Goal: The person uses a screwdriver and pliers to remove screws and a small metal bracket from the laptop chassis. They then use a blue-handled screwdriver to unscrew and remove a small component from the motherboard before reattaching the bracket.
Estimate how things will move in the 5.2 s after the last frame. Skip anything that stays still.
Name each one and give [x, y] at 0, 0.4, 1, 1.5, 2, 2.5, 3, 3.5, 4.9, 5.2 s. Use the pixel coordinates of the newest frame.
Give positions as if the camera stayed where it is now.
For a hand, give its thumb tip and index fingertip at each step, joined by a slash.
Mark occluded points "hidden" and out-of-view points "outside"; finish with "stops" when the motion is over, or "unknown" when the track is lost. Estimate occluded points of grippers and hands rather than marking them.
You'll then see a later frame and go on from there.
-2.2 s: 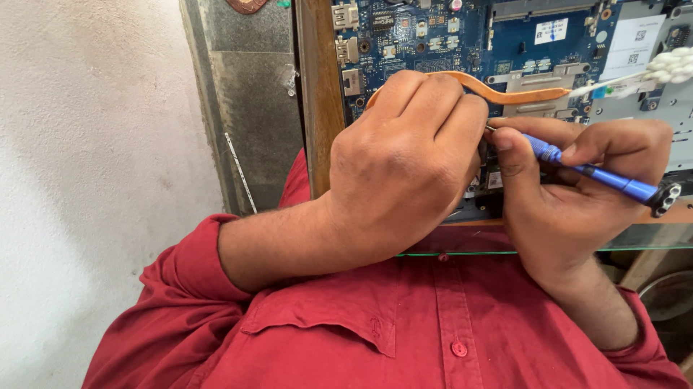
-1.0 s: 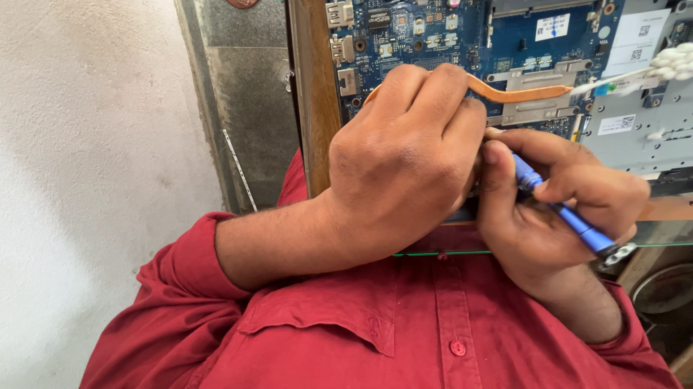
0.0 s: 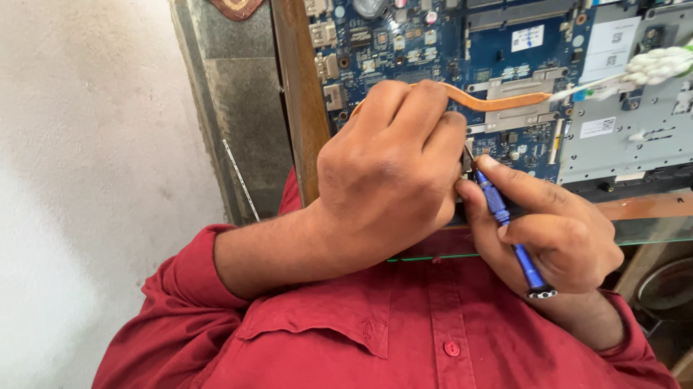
blue precision screwdriver: [505, 223] [484, 219] [472, 220] [488, 222] [486, 219] [489, 221] [490, 218] [501, 236] [606, 259] [571, 292]
silver laptop cooling fan: hidden hidden hidden hidden hidden hidden hidden [419, 185] [436, 51] [419, 77]
left hand: [444, 152]/[443, 138] [439, 156]/[453, 126] [435, 146]/[441, 138] [443, 136]/[453, 128] [428, 139]/[449, 137] [438, 138]/[453, 137] [451, 140]/[455, 140] [418, 154]/[438, 146] [471, 95]/[458, 11] [344, 178]/[322, 133]
right hand: [462, 186]/[517, 216] [452, 180]/[494, 209] [452, 174]/[483, 216] [449, 176]/[493, 213] [449, 180]/[493, 212] [450, 184]/[493, 211] [450, 180]/[499, 209] [469, 205]/[520, 229] [591, 229]/[615, 230] [543, 267]/[575, 244]

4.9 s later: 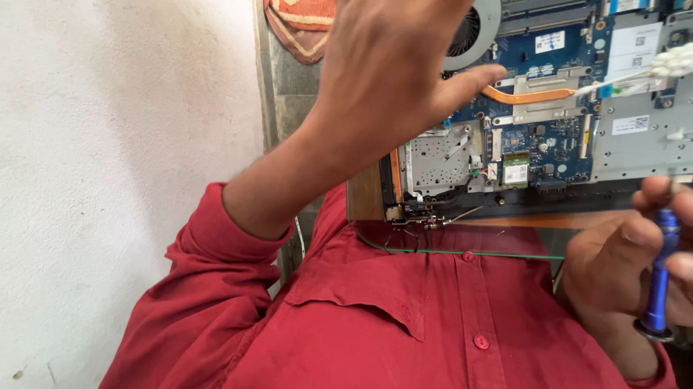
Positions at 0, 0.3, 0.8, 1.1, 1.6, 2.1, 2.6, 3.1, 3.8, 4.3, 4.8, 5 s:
blue precision screwdriver: [662, 259] [616, 287] [594, 266] [586, 261] [514, 212] [495, 219] [497, 210] [502, 198] [510, 199] [647, 260] [529, 274] [492, 263]
silver laptop cooling fan: [461, 30] [443, 47] [443, 47] [443, 47] [443, 47] [443, 47] [443, 47] [443, 47] hidden hidden hidden hidden
short black cable: [449, 191] [449, 191] [449, 191] [449, 191] [455, 186] [448, 190] [449, 192] [449, 185] [456, 171] stops
left hand: [494, 68]/outside [373, 134]/[357, 90] [375, 163]/[363, 118] [390, 195]/[370, 114] [398, 198]/[381, 113] [407, 200]/[383, 101] [407, 189]/[392, 102] [393, 199]/[389, 120] [409, 180]/[398, 102] [426, 188]/[397, 108] [368, 212]/[353, 168] [385, 230]/[372, 175]
right hand: [641, 225]/[671, 229] [583, 259]/[618, 234] [579, 246]/[598, 222] [546, 216]/[555, 217] [463, 193]/[477, 199] [448, 198]/[472, 209] [451, 184]/[479, 198] [455, 180]/[479, 186] [465, 175]/[496, 188] [565, 221]/[604, 243] [483, 235]/[516, 255] [448, 226]/[480, 249]

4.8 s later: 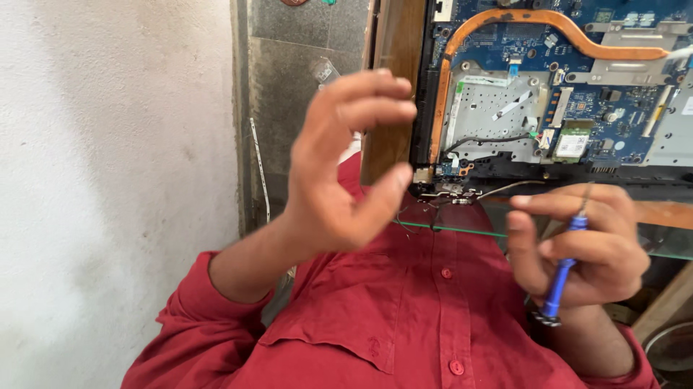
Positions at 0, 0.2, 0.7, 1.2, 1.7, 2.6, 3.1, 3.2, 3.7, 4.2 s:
blue precision screwdriver: [567, 257] [531, 242] [514, 229] [513, 232] [513, 244] [514, 226] [526, 217] [528, 220] [529, 223] [530, 234]
metal hinge bracket: [455, 197] [452, 193] [449, 184] [450, 188] [449, 195] [461, 192] [464, 183] [462, 185] [464, 183] [462, 178]
left hand: [398, 170]/[398, 109] [410, 195]/[416, 122] [414, 182]/[419, 109] [404, 176]/[422, 115] [438, 213]/[451, 151] [455, 219]/[453, 168] [465, 216]/[462, 162] [457, 217]/[443, 172] [443, 203]/[442, 182] [441, 200]/[443, 170]
right hand: [514, 210]/[556, 235] [477, 197]/[522, 225] [475, 180]/[506, 217] [471, 190]/[503, 220] [469, 206]/[506, 233] [478, 184]/[508, 216] [491, 173]/[519, 206] [489, 177]/[520, 208] [492, 175]/[520, 210] [485, 182]/[520, 216]

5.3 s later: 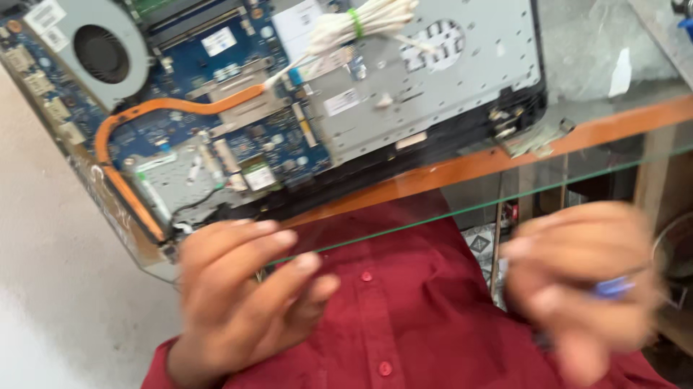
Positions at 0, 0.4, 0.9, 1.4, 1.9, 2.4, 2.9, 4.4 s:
blue precision screwdriver: [612, 289] [685, 125] [678, 88] [686, 70] [683, 97] [663, 103] [687, 97] [681, 83]
metal hinge bracket: [533, 137] [584, 120] [575, 97] [571, 85] [590, 76] [589, 76] [567, 85] [565, 77]
left hand: [334, 274]/[310, 259] [585, 143]/[576, 115] [558, 98]/[545, 96] [550, 81]/[560, 58] [565, 91]/[584, 46] [549, 94]/[560, 59] [569, 111]/[559, 47] [519, 81]/[518, 69]
right hand: [522, 305]/[553, 282] [588, 135]/[646, 128] [582, 97]/[641, 86] [590, 82]/[650, 64] [591, 107]/[654, 90] [565, 98]/[646, 95] [581, 100]/[660, 79] [579, 90]/[648, 80]

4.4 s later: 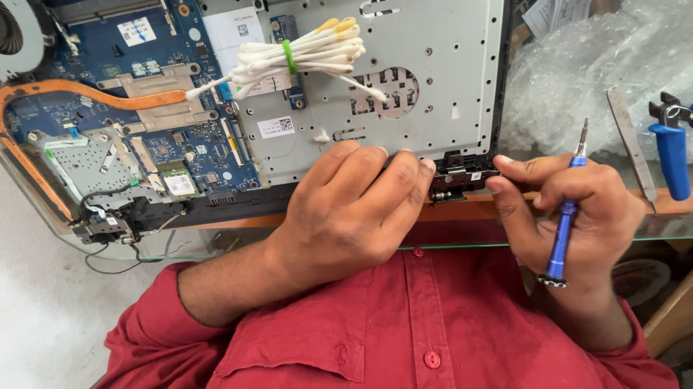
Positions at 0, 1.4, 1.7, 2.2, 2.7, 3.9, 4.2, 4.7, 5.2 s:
blue precision screwdriver: [568, 207] [557, 191] [558, 192] [685, 342] [609, 266] [536, 221] [575, 233] [562, 225] [570, 223]
left hand: [418, 175]/[417, 166] [422, 193]/[430, 175] [416, 197]/[429, 175] [410, 197]/[425, 179] [414, 186]/[423, 175] [410, 178]/[408, 170] [415, 184]/[433, 165] [416, 187]/[436, 166] [413, 188]/[430, 170]
right hand: [491, 179]/[544, 194] [493, 177]/[545, 176] [485, 178]/[540, 177] [672, 255]/[650, 204] [568, 252]/[590, 234] [469, 174]/[519, 206] [512, 177]/[559, 212] [498, 175]/[545, 213] [681, 214]/[677, 226]

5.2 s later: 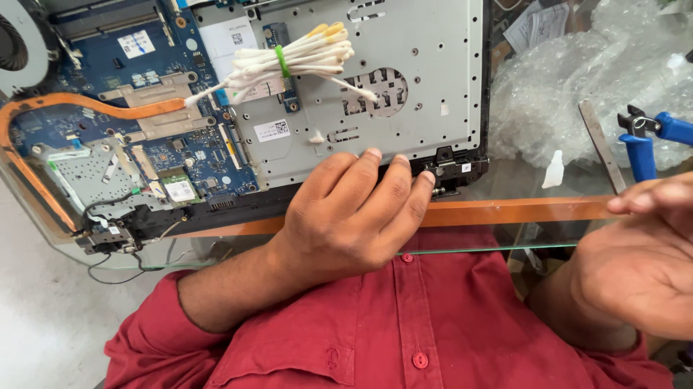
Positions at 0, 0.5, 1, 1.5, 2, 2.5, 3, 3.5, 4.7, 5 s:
blue precision screwdriver: [551, 221] [557, 221] [563, 221] [522, 200] [519, 188] [495, 186] [496, 181] [501, 164] hidden hidden
left hand: [402, 190]/[418, 172] [374, 244]/[373, 258] outside [355, 236]/[357, 217] [390, 248]/[370, 247] [424, 233]/[410, 236] [439, 181]/[391, 198] [402, 162]/[418, 126] [394, 224]/[371, 197] [387, 205]/[375, 178]
right hand: [653, 212]/[651, 223] outside/[691, 223] [512, 225]/[522, 224] [497, 207]/[541, 168] [496, 196]/[545, 155] [476, 188]/[509, 141] [468, 203]/[488, 187] [471, 146]/[516, 105] [414, 210]/[460, 176] [430, 201]/[471, 183]

